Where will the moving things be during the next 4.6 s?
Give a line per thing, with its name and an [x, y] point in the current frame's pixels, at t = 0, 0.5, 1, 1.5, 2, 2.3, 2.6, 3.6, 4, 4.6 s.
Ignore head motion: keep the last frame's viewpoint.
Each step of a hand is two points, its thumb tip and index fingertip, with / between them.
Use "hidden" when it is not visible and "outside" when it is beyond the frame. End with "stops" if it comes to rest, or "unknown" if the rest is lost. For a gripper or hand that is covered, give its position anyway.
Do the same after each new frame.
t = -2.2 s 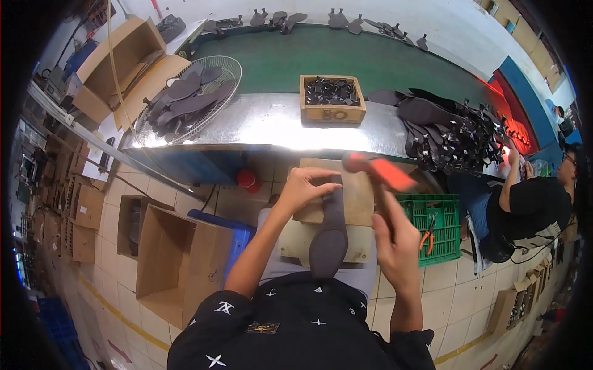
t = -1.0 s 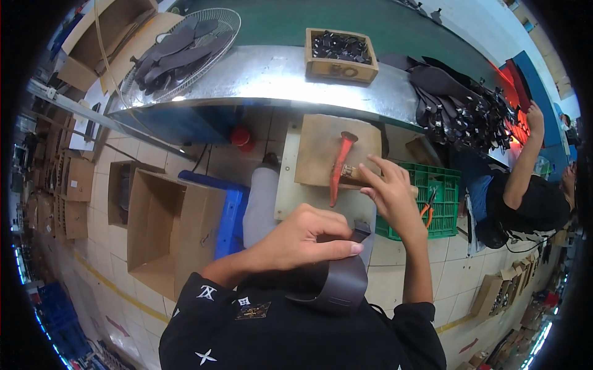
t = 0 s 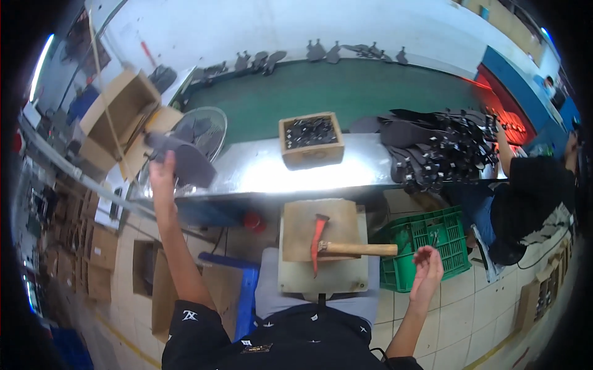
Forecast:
red-headed hammer with wooden handle: [337, 248] [337, 248] [337, 248] [360, 254] [401, 287] [409, 290] [441, 286] [381, 244] [358, 195] [320, 205]
dark gray heeled shoe sole: [183, 159] [189, 145] hidden hidden hidden hidden hidden hidden hidden hidden
dark gray heeled shoe sole: [367, 125] [367, 128] [316, 73] [296, 224] [324, 253] [324, 253] [324, 253] [324, 253] [330, 246] [333, 258]
small black heel tip with pin: hidden hidden hidden hidden hidden hidden [322, 109] [348, 235] [336, 199] hidden
left hand: [171, 156]/[171, 154] [364, 131]/[351, 116] [322, 69]/[317, 67] [291, 231]/[297, 223] [308, 162]/[304, 164] [307, 129]/[305, 126] [316, 109]/[316, 106] [327, 238]/[319, 216] [329, 204]/[325, 194] [325, 213]/[321, 204]
right hand: [436, 253]/[426, 249] [401, 295]/[395, 293] [413, 284]/[411, 280] [372, 261]/[387, 260] [390, 283]/[388, 283] [396, 280]/[393, 280] [430, 276]/[428, 266] [353, 240]/[354, 231] [342, 203]/[343, 198] [330, 212]/[327, 204]

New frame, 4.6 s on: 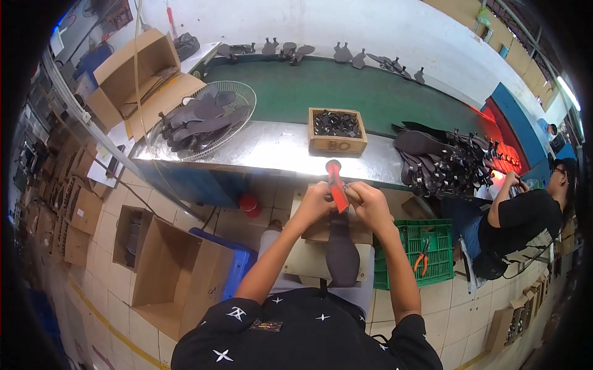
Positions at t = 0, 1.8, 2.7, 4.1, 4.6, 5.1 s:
red-headed hammer with wooden handle: [345, 190] [365, 218] [345, 240] [345, 240] [345, 240] [405, 285]
dark gray heeled shoe sole: [341, 245] [339, 248] [342, 321] hidden hidden hidden
dark gray heeled shoe sole: hidden hidden hidden [471, 134] [323, 238] [330, 232]
left hand: [342, 201]/[339, 191] [341, 218]/[338, 192] [352, 288]/[358, 292] [262, 182]/[258, 167] [339, 210]/[333, 176] [338, 181]/[333, 167]
right hand: [349, 199]/[348, 191] [360, 223]/[367, 202] [364, 283]/[346, 270] [483, 130]/[487, 119] [351, 218]/[390, 164] [392, 295]/[395, 291]

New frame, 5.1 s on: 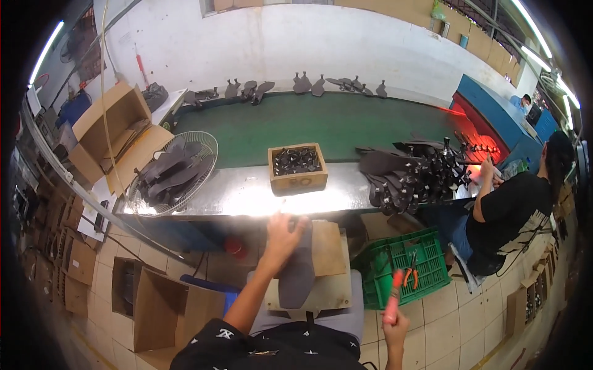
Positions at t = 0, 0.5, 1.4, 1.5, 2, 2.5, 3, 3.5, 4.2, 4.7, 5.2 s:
red-headed hammer with wooden handle: [393, 303] [396, 302] [370, 264] [374, 273] [392, 286] [398, 260] [383, 262] [347, 216] [312, 227] [342, 252] [336, 251]
dark gray heeled shoe sole: [297, 268] [299, 261] [299, 261] [299, 261] [299, 261] [299, 261] [299, 261] [301, 267] [313, 280] stops
small black heel tip with pin: hidden hidden hidden hidden hidden [325, 216] [329, 273] [327, 232] [319, 234] [314, 236] [317, 256]
left hand: [301, 217]/[294, 204] [289, 163]/[287, 162] [300, 163]/[294, 162] [297, 160]/[292, 159] [299, 162]/[298, 158] [313, 221]/[317, 218] [317, 281]/[319, 271] [310, 226]/[306, 219] [314, 241]/[307, 231] [313, 243]/[313, 236] [310, 251]/[296, 213]
right hand: [381, 315]/[384, 310] [379, 303]/[375, 300] [349, 266]/[344, 262] [354, 275]/[350, 270] [374, 287]/[371, 279] [369, 264]/[366, 254] [333, 275]/[337, 263] [329, 236]/[331, 230] [317, 239]/[320, 231] [338, 274]/[343, 254] [334, 275]/[339, 257]

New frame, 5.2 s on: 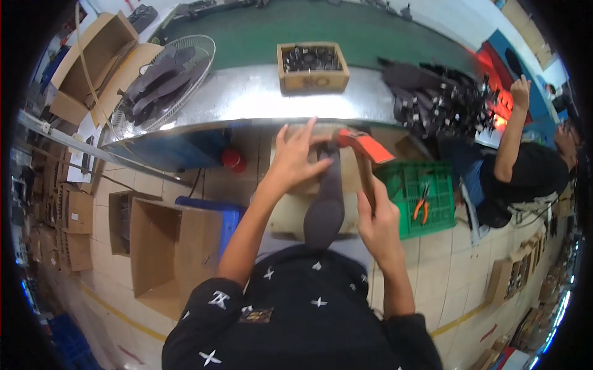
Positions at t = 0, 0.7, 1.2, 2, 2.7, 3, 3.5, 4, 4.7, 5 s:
red-headed hammer with wooden handle: [365, 166] [346, 161] [335, 190] [335, 190] [335, 190] [335, 190] [325, 185] [407, 238] [409, 219] [421, 218]
dark gray heeled shoe sole: [326, 203] [337, 268] [337, 288] [180, 64] hidden hidden hidden hidden hidden hidden
dark gray heeled shoe sole: hidden hidden hidden hidden hidden [499, 102] [484, 31] [321, 176] stops
small black heel tip with pin: [340, 171] [349, 220] [357, 238] hidden hidden hidden hidden hidden hidden hidden
left hand: [328, 164]/[315, 116] [345, 239]/[336, 239] [353, 252]/[362, 271] [197, 80]/[146, 78] [464, 63]/[453, 44] [477, 86]/[470, 83] outside [326, 123]/[326, 112] [317, 61]/[311, 59] [344, 80]/[342, 78]
right hand: [361, 198]/[369, 175] [360, 185]/[359, 155] [383, 235]/[337, 243] [425, 212]/[415, 203] [409, 228]/[398, 222] [405, 233]/[395, 230] [329, 206]/[351, 167] [384, 239]/[379, 234] [390, 216]/[382, 217] [397, 215]/[389, 214]

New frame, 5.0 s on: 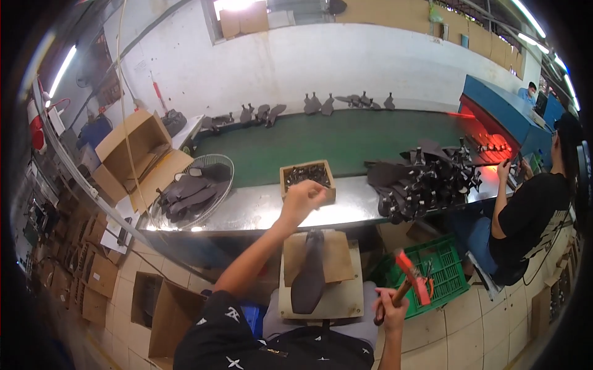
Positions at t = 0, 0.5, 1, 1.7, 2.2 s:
red-headed hammer with wooden handle: [404, 289] [384, 264] [359, 247] [323, 232] [333, 241]
dark gray heeled shoe sole: [309, 275] [309, 275] [309, 275] [315, 286] [314, 288]
small black heel tip with pin: hidden [340, 274] [336, 266] [327, 252] [321, 244]
left hand: [324, 193]/[323, 191] [334, 282]/[334, 279] [315, 250]/[307, 245] [325, 250]/[320, 240] [322, 250]/[322, 242]
right hand: [384, 291]/[378, 292] [344, 283]/[353, 266] [341, 269]/[340, 264] [325, 245]/[325, 238] [337, 266]/[337, 250]

